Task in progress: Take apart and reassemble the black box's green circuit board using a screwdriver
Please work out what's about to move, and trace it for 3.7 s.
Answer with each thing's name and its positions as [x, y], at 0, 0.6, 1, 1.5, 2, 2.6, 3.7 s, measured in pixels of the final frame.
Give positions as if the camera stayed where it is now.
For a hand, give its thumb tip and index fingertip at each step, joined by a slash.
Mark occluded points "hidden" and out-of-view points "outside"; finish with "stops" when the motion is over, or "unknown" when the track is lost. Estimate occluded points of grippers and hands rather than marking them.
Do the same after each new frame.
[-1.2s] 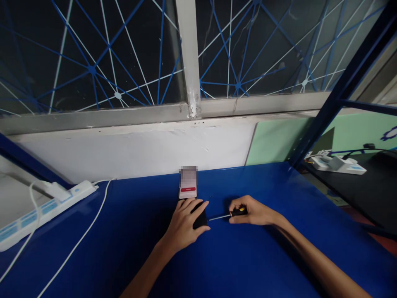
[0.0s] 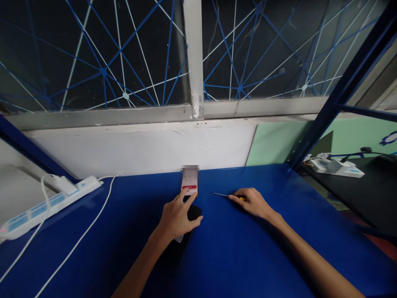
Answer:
black box with white label: [181, 235] [188, 235] [190, 235] [194, 221] [200, 223] stops
black and yellow screwdriver: [232, 196] [233, 196] [233, 196] [231, 197] [225, 206] stops
left hand: [198, 215]/[197, 193] [177, 213]/[198, 203] [171, 227]/[193, 206] [192, 226]/[187, 209] [203, 208]/[204, 205] stops
right hand: [230, 196]/[236, 204] [231, 196]/[235, 201] [231, 196]/[236, 202] [231, 197]/[236, 205] [225, 207]/[229, 213] stops

